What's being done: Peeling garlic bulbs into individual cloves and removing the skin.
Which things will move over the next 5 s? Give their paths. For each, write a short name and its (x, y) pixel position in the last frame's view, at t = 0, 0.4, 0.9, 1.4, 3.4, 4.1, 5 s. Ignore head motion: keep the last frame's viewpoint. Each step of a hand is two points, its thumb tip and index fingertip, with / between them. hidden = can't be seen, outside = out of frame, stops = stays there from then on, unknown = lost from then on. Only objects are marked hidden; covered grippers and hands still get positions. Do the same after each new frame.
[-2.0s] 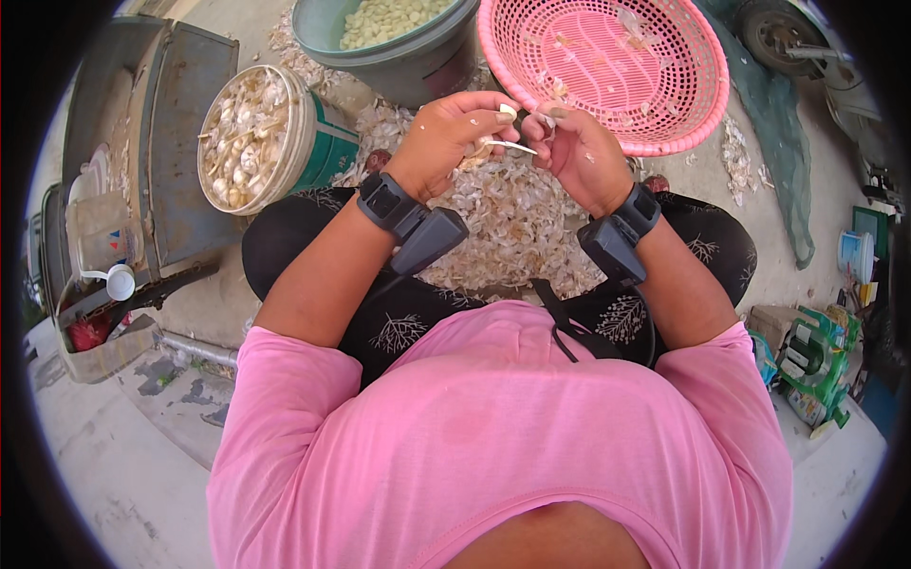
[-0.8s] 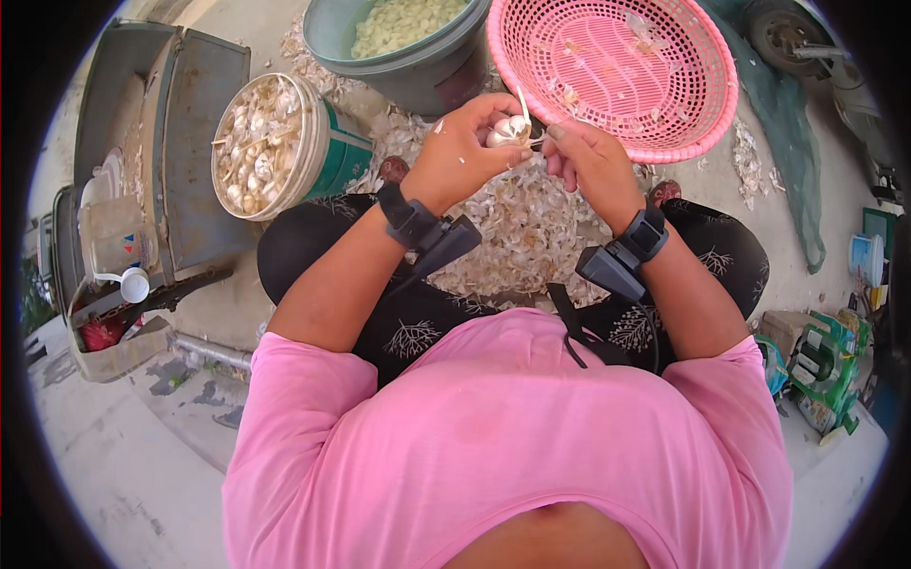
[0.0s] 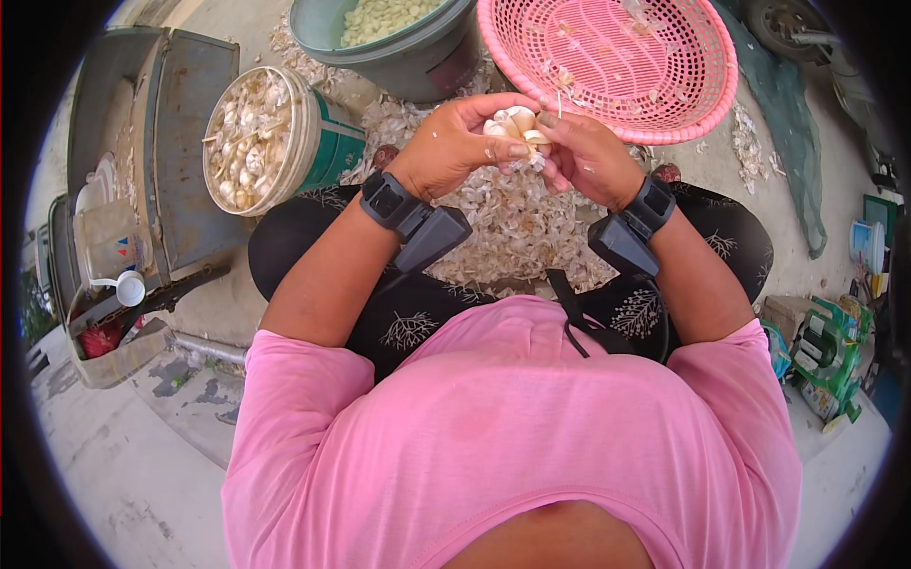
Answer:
garlic bulb with stem: (514, 131) (503, 119) (504, 123) (499, 123) (494, 146) (476, 132) hidden
slender garlic clove: hidden (527, 123) (523, 127) (536, 118) (515, 145) (513, 121) (513, 136)
left hand: (522, 151)/(536, 109) (521, 142)/(524, 102) (521, 146)/(519, 102) (518, 144)/(520, 108) (511, 151)/(506, 141) (513, 132)/(506, 115) (506, 141)/(512, 119)
right hand: (544, 121)/(539, 143) (545, 118)/(545, 107) (532, 138)/(528, 126) (550, 108)/(534, 124) (527, 146)/(533, 149) (549, 115)/(530, 120) (533, 143)/(530, 144)

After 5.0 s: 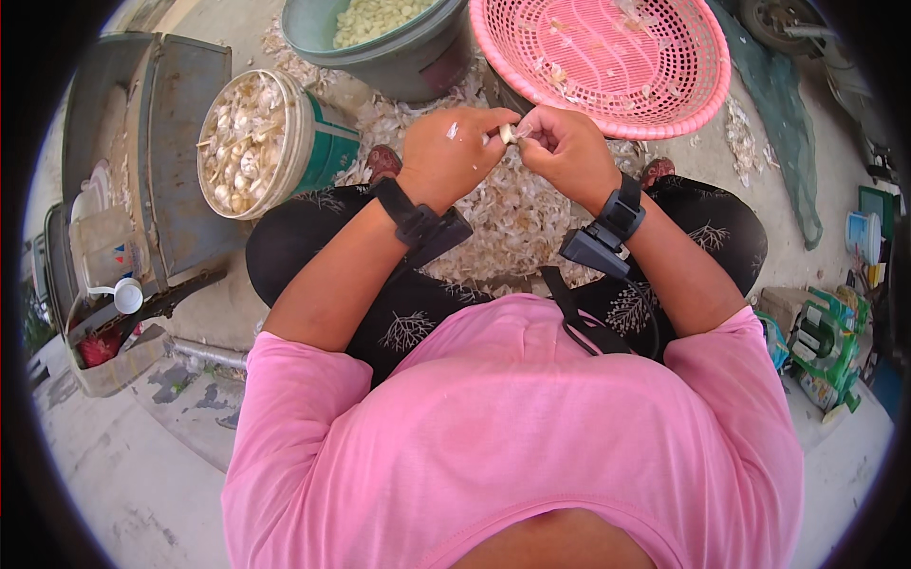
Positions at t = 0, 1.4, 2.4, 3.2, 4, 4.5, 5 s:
garlic bulb with stem: hidden (470, 150) (399, 124) (527, 129) (486, 126) (472, 121) (458, 120)
slender garlic clove: (507, 134) (501, 116) hidden hidden hidden hidden hidden
left hand: (500, 139)/(505, 117) (489, 110)/(504, 121) (406, 130)/(397, 105) (545, 143)/(556, 118) (525, 131)/(528, 114) (514, 125)/(520, 77) (507, 120)/(510, 98)
right hand: (527, 141)/(524, 142) (522, 129)/(516, 133) (438, 71)/(445, 83) (544, 122)/(555, 155) (531, 96)/(517, 133) (529, 91)/(500, 98) (761, 547)/outside

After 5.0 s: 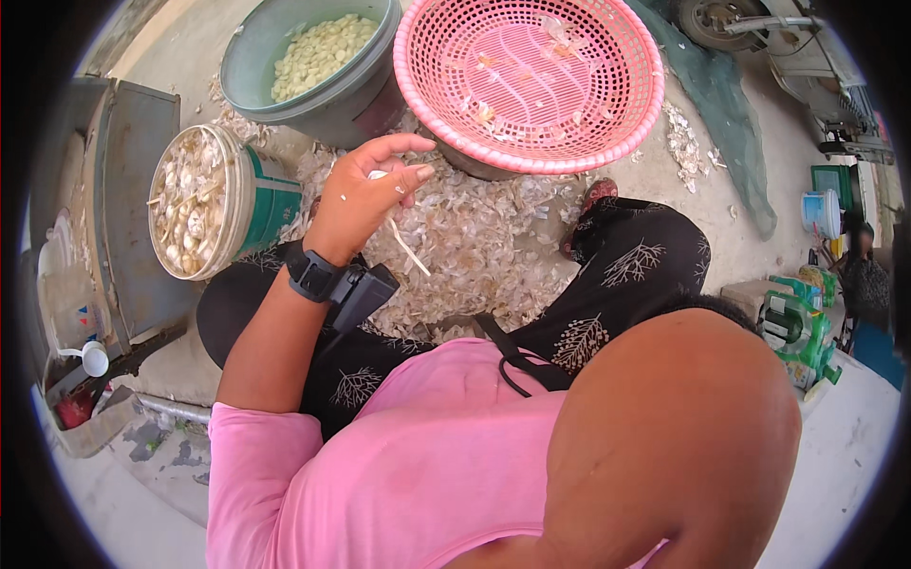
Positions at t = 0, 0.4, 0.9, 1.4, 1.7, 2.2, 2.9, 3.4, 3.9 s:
garlic bulb with stem: (380, 178) (387, 179) (394, 189) (396, 174) (403, 179) (390, 201) (399, 175) (402, 182) (384, 170)
plump garlic clove: (435, 156) (441, 159) (449, 163) (420, 162) (424, 171) (416, 151) (421, 166) (428, 175) (417, 156)
left hand: (427, 173)/(431, 149) (430, 175)/(435, 156) (447, 201)/(450, 131) (424, 172)/(426, 141) (423, 180)/(427, 152) (421, 165)/(435, 155) (435, 177)/(413, 166) (437, 185)/(417, 176) (416, 170)/(410, 153)
right hand: outside outside (465, 167)/(449, 164) (439, 163)/(441, 168) (437, 172)/(436, 179) (451, 166)/(456, 172) (438, 162)/(435, 162) (447, 164)/(450, 168) (443, 138)/(432, 144)

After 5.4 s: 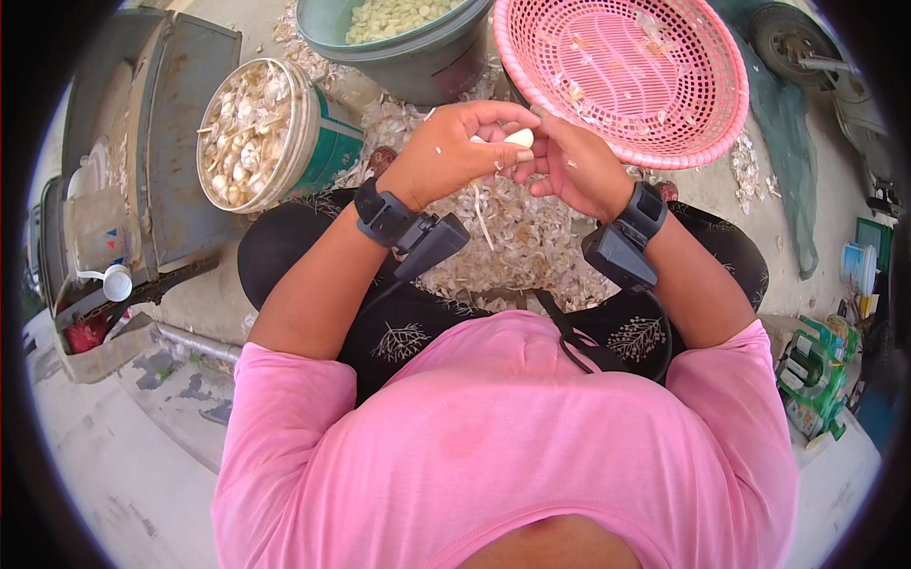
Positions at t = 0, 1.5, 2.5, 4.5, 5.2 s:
garlic bulb with stem: (478, 144) (523, 120) (489, 133) (495, 134) (479, 148)
pale garlic clove: hidden (559, 124) hidden (516, 132) (516, 116)
left hand: (516, 145)/(530, 120) (542, 139)/(536, 113) (502, 144)/(515, 129) (517, 142)/(521, 114) (523, 122)/(537, 110)
right hand: (536, 128)/(516, 146) (573, 103)/(551, 122) outside (535, 137)/(529, 138) (569, 136)/(563, 140)

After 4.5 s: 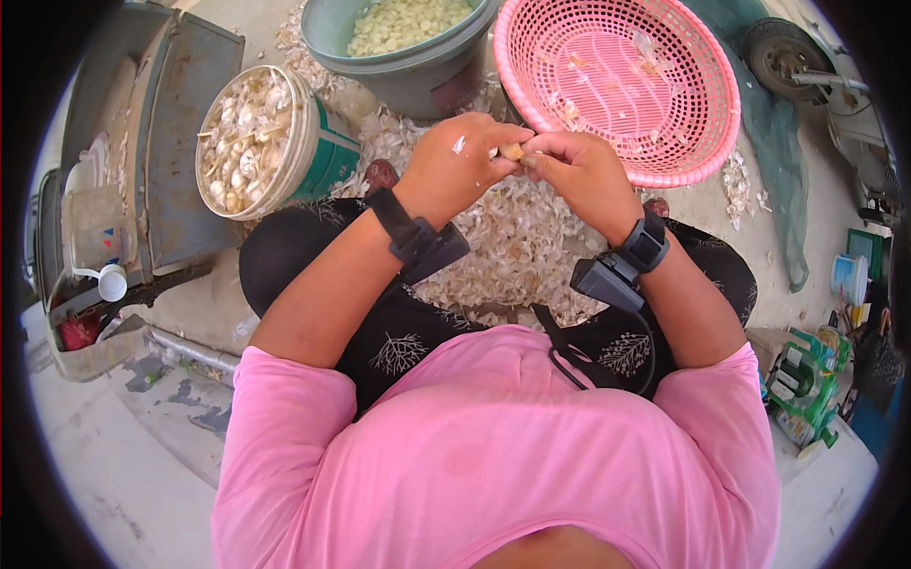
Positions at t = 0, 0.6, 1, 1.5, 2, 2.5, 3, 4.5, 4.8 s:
garlic bulb with stem: (492, 152) (477, 166) (487, 152) (493, 166) (476, 147) (485, 151) (488, 149) (450, 114) (421, 91)
pale garlic clove: (512, 151) (513, 135) (515, 154) (519, 168) (513, 134) (531, 144) (510, 144) (463, 61) hidden
left hand: (514, 160)/(518, 133) (520, 142)/(534, 130) (521, 169)/(503, 154) (522, 184)/(507, 163) (518, 152)/(505, 130) (526, 154)/(528, 133) (526, 160)/(519, 131) (449, 75)/(465, 67) (436, 58)/(426, 48)
right hand: (531, 156)/(525, 157) (564, 156)/(558, 159) (543, 153)/(541, 139) (541, 161)/(546, 158) (552, 134)/(538, 133) (556, 135)/(543, 142) (535, 140)/(525, 150) (520, 209)/(508, 210) (517, 226)/(509, 221)

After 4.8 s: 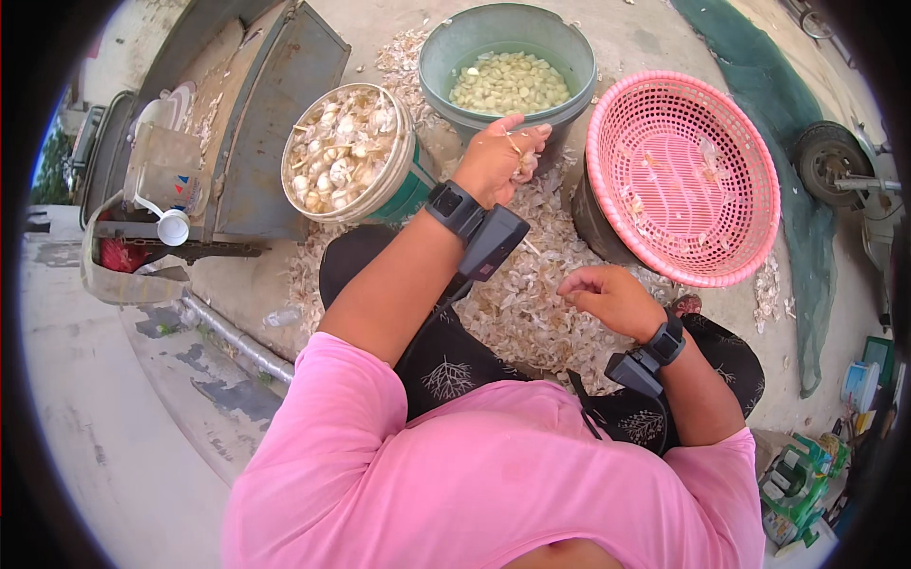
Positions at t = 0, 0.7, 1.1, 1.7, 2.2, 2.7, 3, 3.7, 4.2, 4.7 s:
garlic bulb with stem: (522, 161) (583, 239) (584, 238) hidden hidden hidden hidden hidden hidden hidden
large yellowish garlic clove: hidden hidden (601, 237) hidden hidden hidden hidden hidden hidden (655, 273)
left hand: (543, 137)/(533, 122) (594, 250)/(595, 218) (602, 248)/(608, 209) (557, 253)/(580, 237) (559, 271)/(574, 251) (554, 272)/(570, 252) (559, 270)/(576, 250) (553, 270)/(572, 251) (549, 277)/(569, 256) (608, 300)/(636, 241)
right hand: (575, 297)/(569, 292) (601, 242)/(596, 233) (612, 223)/(593, 228) unknown

